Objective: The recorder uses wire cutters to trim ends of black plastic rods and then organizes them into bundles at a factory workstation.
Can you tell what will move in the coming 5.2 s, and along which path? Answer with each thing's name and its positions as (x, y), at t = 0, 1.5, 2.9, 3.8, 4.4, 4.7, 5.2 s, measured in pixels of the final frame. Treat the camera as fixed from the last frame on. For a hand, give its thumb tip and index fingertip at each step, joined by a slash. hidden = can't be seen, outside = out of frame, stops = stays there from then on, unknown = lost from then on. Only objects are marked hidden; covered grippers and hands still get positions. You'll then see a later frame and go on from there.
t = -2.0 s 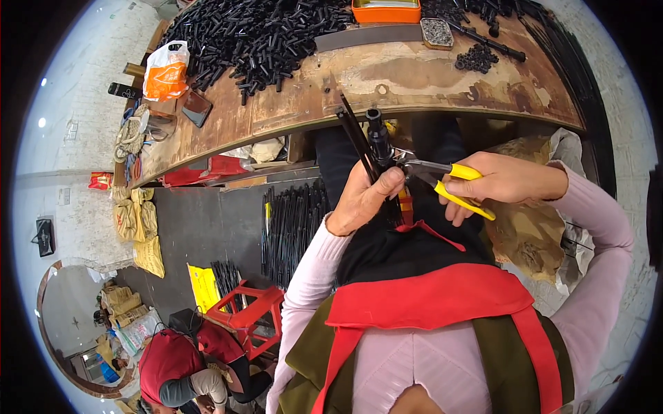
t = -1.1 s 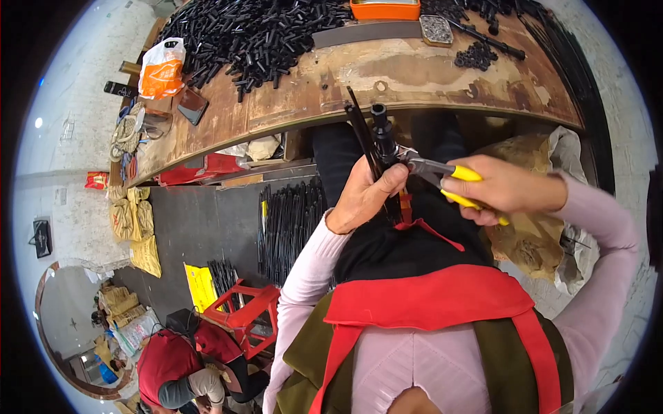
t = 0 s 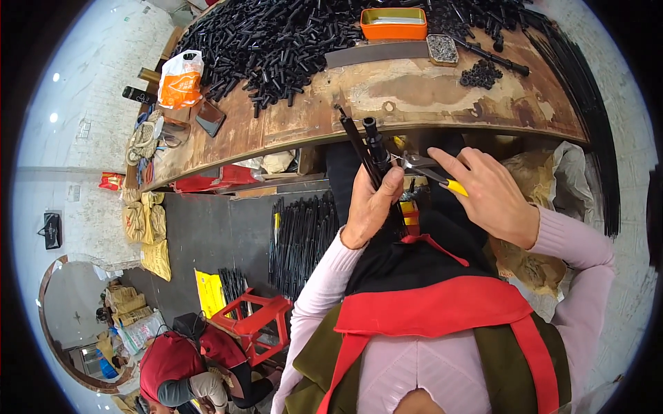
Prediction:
yellow-handled wire cutters: (443, 179) (448, 151) (449, 180) (459, 142) (439, 48) (453, 21) (476, 162)
bundle of black umbrella ribs: (381, 180) (385, 169) (390, 184) (378, 166) (386, 147) (386, 164) (397, 193)
left hand: (398, 166)/(396, 176) (402, 154)/(399, 155) (414, 182)/(420, 164) (388, 149)/(388, 126) (399, 135)/(403, 128) (406, 152)/(410, 141) (391, 183)/(423, 160)
right hand: (462, 189)/(437, 149) (460, 168)/(449, 136) (459, 194)/(454, 164) (462, 152)/(461, 137) (450, 53)/(448, 49) (445, 36)/(447, 38) (440, 179)/(438, 176)

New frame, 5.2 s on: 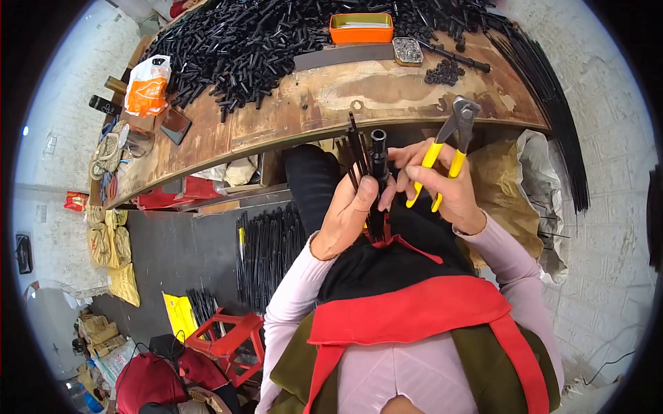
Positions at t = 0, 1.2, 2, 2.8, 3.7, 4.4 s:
yellow-handled wire cutters: (446, 151) (446, 158) (433, 176) (426, 185) (417, 135) (494, 101)
bundle of black umbrella ribs: (373, 186) (378, 183) (355, 174) (362, 184) (346, 149) (392, 180)
left hand: (368, 174)/(395, 154) (380, 171)/(401, 147) (349, 157)/(385, 141) (356, 171)/(383, 172) (327, 119)/(354, 121) (233, 174)/(259, 159)
right hand: (413, 170)/(411, 167) (407, 171)/(410, 162) (427, 185)/(428, 185) (421, 190)/(426, 208) (420, 151)/(419, 152) (444, 205)/(446, 173)

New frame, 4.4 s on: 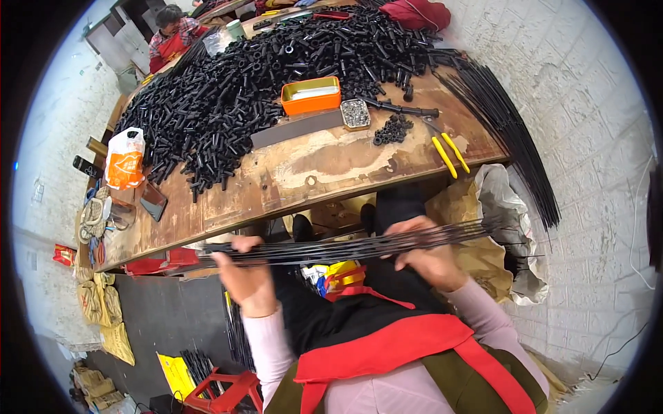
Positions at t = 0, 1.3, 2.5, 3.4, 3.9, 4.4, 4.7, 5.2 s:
bundle of black umbrella ribs: (347, 248) (349, 262) (345, 260) (353, 264) (359, 244) (359, 237) (375, 236) (363, 256)
small black plastic ring cap: hidden hidden hidden hidden hidden hidden (388, 199) (381, 214)
left hand: (208, 253)/(228, 240) (354, 256)/(348, 245) (339, 243)/(334, 237) (355, 266)/(349, 251) (359, 232)/(358, 226) (364, 226)/(364, 223) (390, 235)/(398, 212) (380, 243)/(384, 220)
right hand: (398, 264)/(397, 234) (354, 264)/(363, 241) (354, 255)/(366, 236) (360, 263)/(365, 246) (404, 149)/(409, 144) (404, 149)/(410, 137) (405, 196)/(392, 188) (393, 214)/(386, 204)

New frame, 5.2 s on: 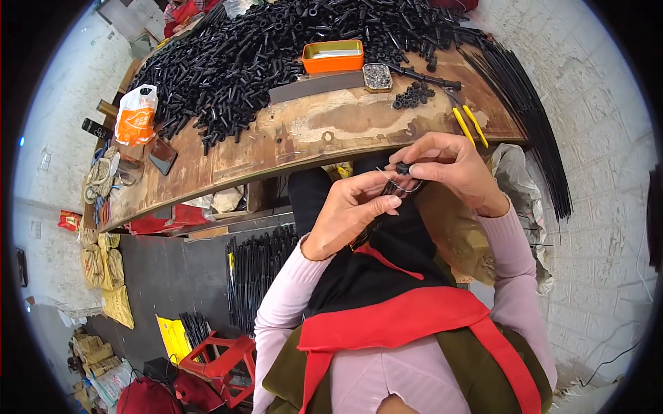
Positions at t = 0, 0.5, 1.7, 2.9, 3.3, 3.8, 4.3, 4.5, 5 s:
bundle of black umbrella ribs: (379, 212) (381, 213) (379, 211) (382, 218) (372, 213) (340, 208) (342, 199) (341, 201) (346, 197)
small black plastic ring cap: (403, 169) (406, 174) (403, 175) (411, 190) (384, 186) (320, 165) (316, 153) (321, 156) (323, 156)
left hand: (398, 200)/(404, 178) (400, 199)/(406, 184) (396, 197)/(400, 183) (399, 199)/(404, 194) (387, 197)/(372, 187) (330, 188)/(312, 156) (330, 164)/(323, 142) (330, 167)/(324, 143) (325, 163)/(326, 144)
right hand: (415, 170)/(409, 160) (416, 172)/(411, 168) (418, 179)/(412, 172) (422, 212)/(423, 188) (393, 194)/(396, 161) (344, 208)/(340, 203) (336, 198)/(334, 194) (344, 198)/(341, 194) (354, 193)/(352, 193)

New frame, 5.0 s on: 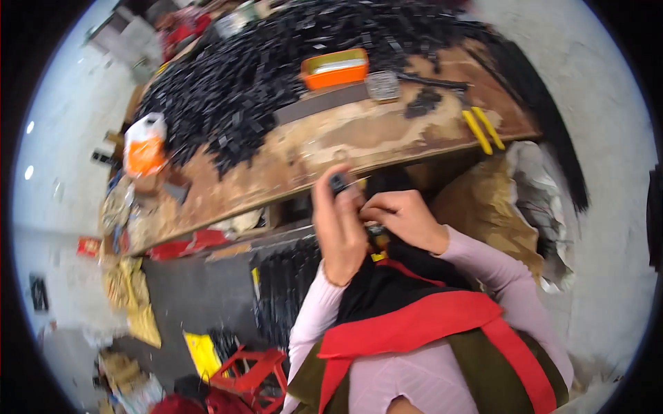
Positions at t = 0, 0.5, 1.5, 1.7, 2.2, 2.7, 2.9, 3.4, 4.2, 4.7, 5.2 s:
yellow-handled wire cutters: (478, 122) (476, 118) (400, 214) (410, 228) (431, 227) (443, 239) (430, 215) (428, 219) (408, 103) (384, 77) (403, 69)
bundle of black umbrella ribs: (365, 219) (374, 219) (361, 247) (365, 249) (378, 234) (384, 239) (380, 237) (380, 232) (381, 227) (371, 221) (360, 243)
small black plastic ring cap: (338, 183) (351, 193) (344, 222) (352, 232) (370, 210) (380, 219) (374, 217) (375, 208) (378, 205) (369, 201) (353, 208)
left hand: (340, 190)/(340, 170) (367, 201)/(364, 193) (366, 228)/(368, 194) (377, 242)/(378, 207) (389, 221)/(397, 196) (397, 231)/(405, 207) (398, 229)/(399, 206) (396, 219)/(391, 210) (383, 207)/(392, 201) (375, 203)/(387, 194) (348, 216)/(370, 192)
right hand: (372, 213)/(370, 212) (475, 131)/(486, 123) (417, 204)/(384, 184) (435, 236)/(410, 209) (447, 248)/(431, 228) (452, 265)/(438, 255) (437, 227)/(428, 203) (434, 226)/(435, 227) (416, 110)/(412, 103) (392, 85)/(390, 80) (384, 74)/(384, 79)

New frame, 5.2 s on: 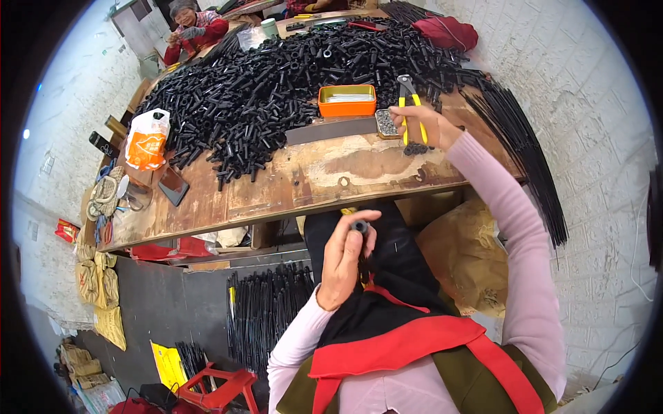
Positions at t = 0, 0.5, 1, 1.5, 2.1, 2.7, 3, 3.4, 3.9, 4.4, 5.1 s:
yellow-handled wire cutters: (411, 108) (408, 210) (426, 214) (423, 242) (426, 239) (441, 244) (451, 185) (471, 158) (483, 164) stops
bundle of black umbrella ribs: (364, 259) (367, 259) (378, 258) (368, 251) (375, 254) (385, 256) (246, 220) hidden hidden hidden hidden
small black plastic ring cap: (359, 227) (362, 226) (375, 225) (361, 215) (371, 221) (384, 229) (127, 144) hidden hidden hidden hidden
left hand: (357, 232)/(374, 214) (354, 232)/(375, 203) (371, 230)/(386, 201) (354, 217)/(381, 209) (369, 225)/(380, 230) (383, 231)/(396, 235) (121, 157)/(143, 130) (268, 257)/(276, 253) (306, 268)/(305, 256) (406, 268)/(415, 258) (439, 285)/(438, 277)
right hand: (393, 110)/(392, 114) (383, 223)/(375, 224) (390, 230)/(389, 224) (419, 249)/(418, 246) (421, 250)/(434, 257) (431, 256)/(438, 258) (443, 192)/(443, 182) (480, 155)/(482, 140) (495, 159)/(493, 150) (522, 165)/(526, 164) (538, 143)/(543, 134)

